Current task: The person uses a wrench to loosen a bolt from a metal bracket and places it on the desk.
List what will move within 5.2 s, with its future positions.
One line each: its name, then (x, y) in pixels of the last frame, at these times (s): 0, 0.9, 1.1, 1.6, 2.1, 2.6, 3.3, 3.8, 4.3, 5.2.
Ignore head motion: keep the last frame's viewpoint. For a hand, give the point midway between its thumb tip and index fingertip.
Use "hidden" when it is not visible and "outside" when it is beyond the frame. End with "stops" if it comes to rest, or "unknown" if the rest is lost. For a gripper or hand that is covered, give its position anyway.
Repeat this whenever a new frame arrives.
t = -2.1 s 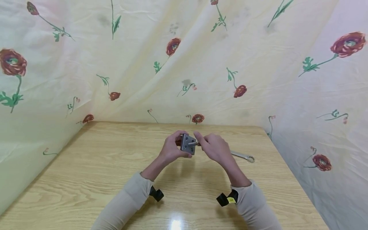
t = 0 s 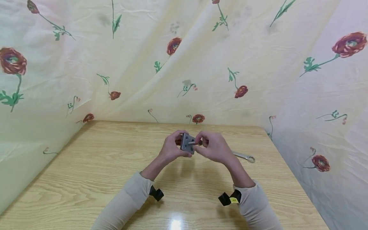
right hand: (202, 145) (203, 143) (202, 143) (204, 142) (205, 138) (205, 144) (203, 140) (204, 141) (203, 137) (203, 140)

